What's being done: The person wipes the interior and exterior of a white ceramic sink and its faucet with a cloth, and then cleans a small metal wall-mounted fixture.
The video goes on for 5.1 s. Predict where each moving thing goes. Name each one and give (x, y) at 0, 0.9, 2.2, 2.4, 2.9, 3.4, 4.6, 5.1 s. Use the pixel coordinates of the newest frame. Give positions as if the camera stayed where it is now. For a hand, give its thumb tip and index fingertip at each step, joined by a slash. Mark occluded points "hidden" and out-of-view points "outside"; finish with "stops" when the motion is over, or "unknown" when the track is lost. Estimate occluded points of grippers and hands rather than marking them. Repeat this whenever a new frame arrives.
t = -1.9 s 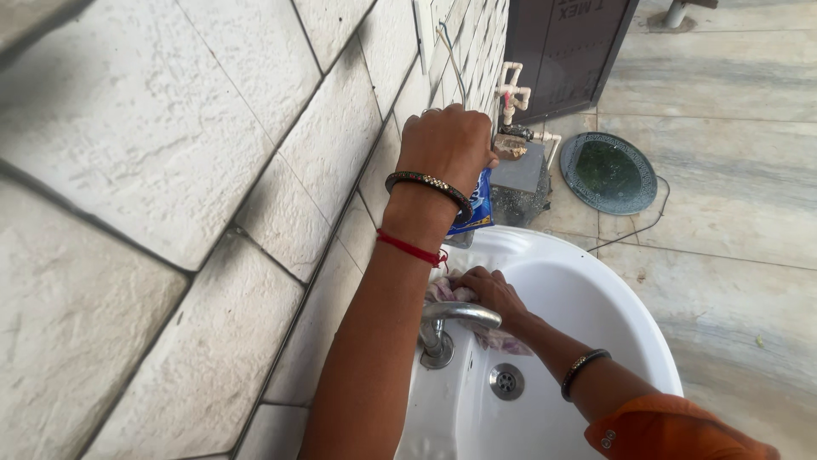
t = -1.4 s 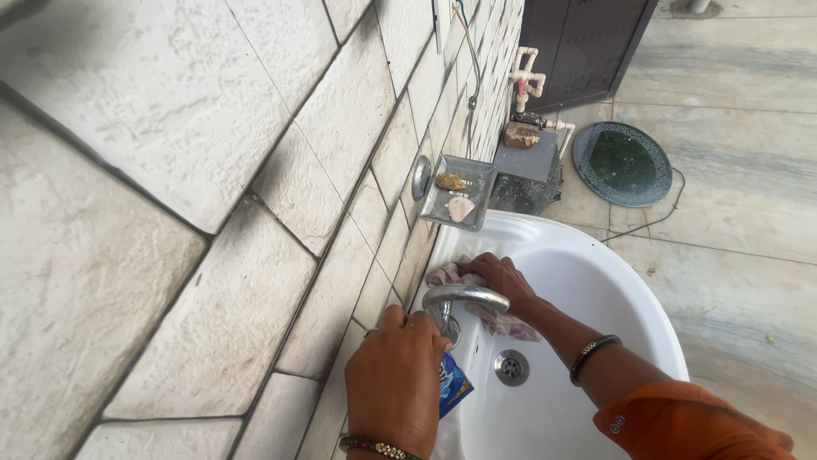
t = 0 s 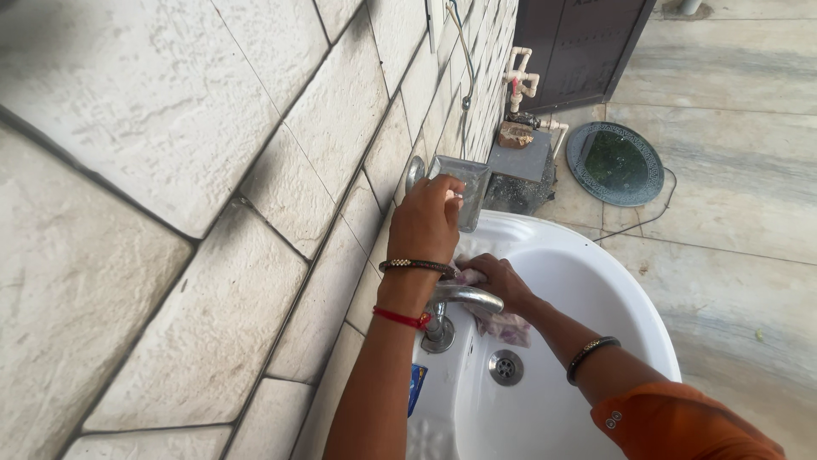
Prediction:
white and purple cloth: (492, 313) (456, 212) (529, 236) (447, 189) (500, 249) (532, 243) (537, 247) (505, 229)
left hand: (457, 200)/(456, 188) (459, 286)/(452, 264) (428, 218)/(445, 206) (425, 218)/(447, 206) (420, 216)/(441, 203) (417, 220)/(442, 207) (422, 215)/(448, 206) (420, 223)/(446, 211)
right hand: (462, 287)/(459, 263) (459, 212)/(449, 186) (478, 210)/(457, 193) (462, 191)/(444, 178) (471, 226)/(449, 203) (473, 219)/(459, 197) (484, 212)/(474, 199) (475, 199)/(480, 181)

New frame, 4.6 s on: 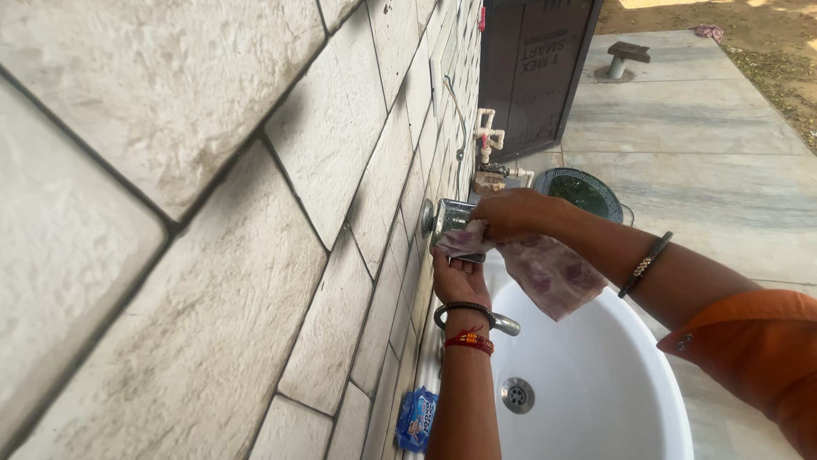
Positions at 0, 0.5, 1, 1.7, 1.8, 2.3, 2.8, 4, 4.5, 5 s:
white and purple cloth: (539, 266) (510, 252) (446, 220) (522, 257) (497, 246) (447, 229) (498, 275) (505, 288) (516, 275) (510, 258)
right hand: (490, 239)/(479, 228) (481, 229)/(483, 213) (459, 230)/(453, 210) (470, 233)/(464, 215) (458, 228)/(457, 208) (461, 233)/(452, 215) (471, 250)/(454, 233) (437, 252)/(434, 235) (444, 235)/(441, 222) (449, 219)/(452, 209)

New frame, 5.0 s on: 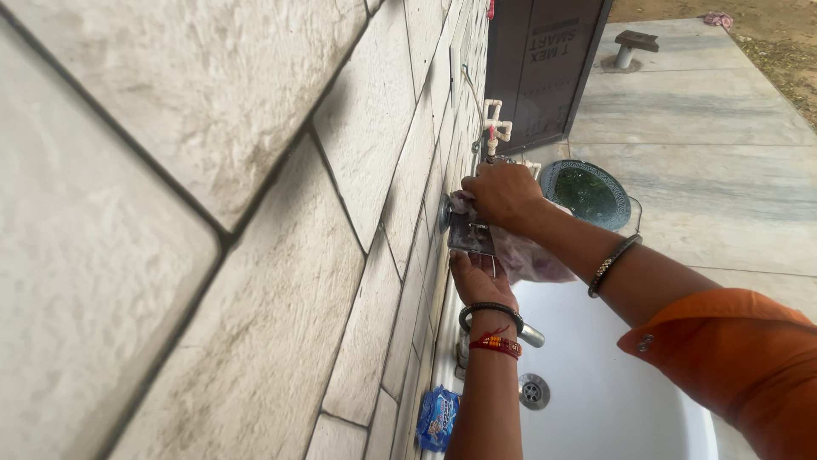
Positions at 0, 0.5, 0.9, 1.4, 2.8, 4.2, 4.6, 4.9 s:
white and purple cloth: (526, 256) (506, 256) (521, 257) (522, 280) (510, 311) (510, 297) (504, 298) (517, 230)
left hand: (454, 255)/(459, 245) (449, 253)/(456, 243) (450, 259)/(454, 253) (441, 249)/(454, 240) (475, 263)/(481, 250) (476, 262)/(478, 250) (477, 265)/(481, 252) (477, 259)/(467, 249)
right hand: (462, 216)/(465, 205) (466, 227)/(458, 216) (482, 226)/(482, 217) (472, 251)/(466, 238) (502, 240)/(479, 250) (503, 239)/(489, 235) (511, 245)/(502, 236) (522, 192)/(519, 181)

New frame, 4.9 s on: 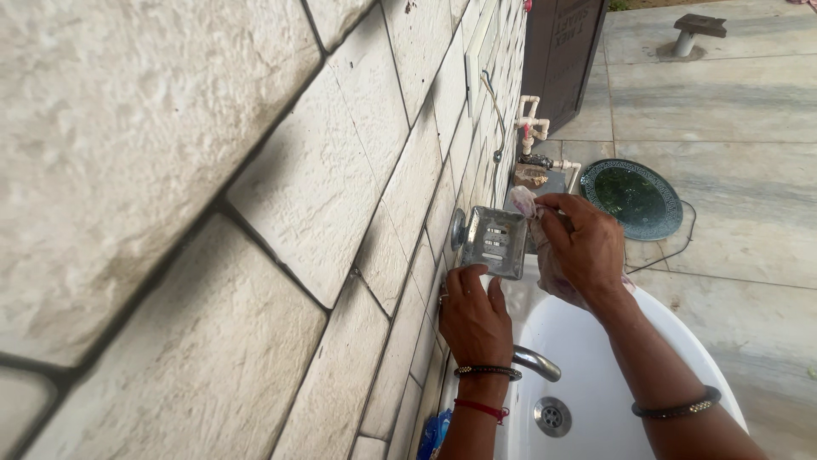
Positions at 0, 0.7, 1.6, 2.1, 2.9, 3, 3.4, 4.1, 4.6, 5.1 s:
white and purple cloth: (541, 249) (543, 335) (562, 326) (575, 323) (533, 296) (572, 315) (569, 322) (548, 279) (535, 280) (516, 282)
left hand: (495, 279)/(484, 268) (475, 283)/(465, 279) (471, 285)/(468, 281) (471, 283)/(468, 276) (474, 279)/(475, 274) stops
right hand: (547, 208)/(545, 196) (475, 272)/(466, 252) (491, 271)/(480, 258) (506, 270)/(493, 255) (496, 266)/(483, 253) (516, 263)/(500, 252) (523, 271)/(502, 257) (508, 237)/(497, 223) (509, 247)/(501, 233) (475, 252)/(467, 238)

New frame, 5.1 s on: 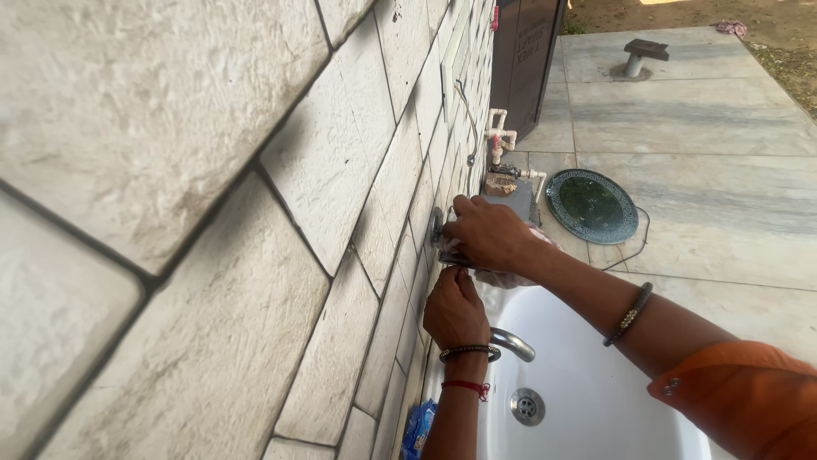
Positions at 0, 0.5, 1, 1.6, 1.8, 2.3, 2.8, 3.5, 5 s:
white and purple cloth: (500, 275) (511, 276) (499, 271) (523, 286) (517, 288) (521, 293) (566, 296) (559, 323) (526, 358)
left hand: (463, 270)/(463, 269) (466, 270)/(465, 269) (468, 274)/(467, 278) (470, 273)/(467, 275) (469, 273)/(468, 271) (463, 277)/(462, 271) (461, 276)/(460, 267) (452, 335)/(461, 325) (468, 350)/(460, 342)
right hand: (462, 248)/(454, 236) (461, 222)/(457, 206) (446, 214)/(444, 201) (469, 249)/(463, 237) (464, 241)/(461, 228) (467, 264)/(463, 253) (500, 265)/(490, 255) (538, 270)/(547, 253) (487, 329)/(475, 320)

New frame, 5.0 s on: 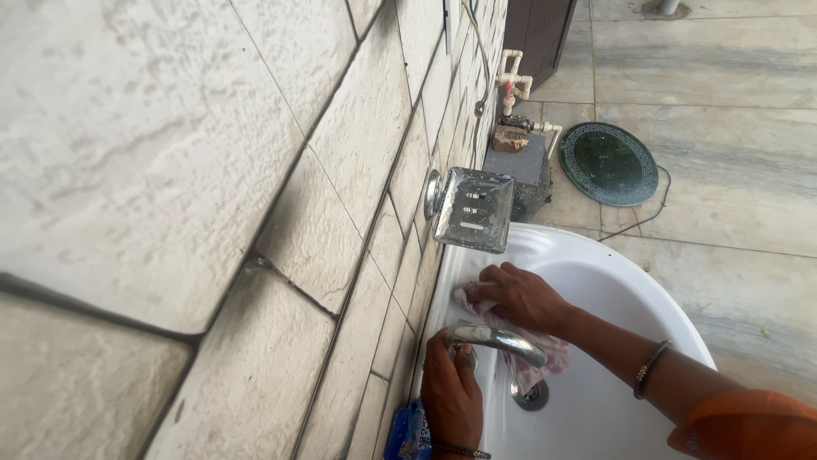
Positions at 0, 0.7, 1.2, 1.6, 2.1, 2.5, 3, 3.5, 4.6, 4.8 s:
white and purple cloth: (526, 348) (514, 367) (512, 328) (518, 372) (535, 431) (585, 354) (501, 299) (491, 312) (490, 330) (507, 378)
brownish soap sliver: hidden hidden hidden (458, 424) (498, 351) (527, 299) hidden hidden hidden hidden
left hand: (461, 341)/(452, 329) (461, 345)/(446, 332) (452, 362)/(450, 339) (459, 452)/(445, 419) (477, 419)/(472, 402) (523, 298)/(520, 291) (530, 361)/(509, 337) (537, 428)/(532, 400) (489, 458)/(479, 428) (490, 452)/(482, 431)
right hand: (483, 313)/(470, 302) (490, 329)/(473, 315) (493, 295)/(482, 288) (508, 339)/(503, 314) (523, 376)/(510, 363) (581, 306)/(572, 290) (485, 284)/(479, 260) (471, 273)/(463, 272) (482, 296)/(481, 282) (474, 328)/(472, 299)

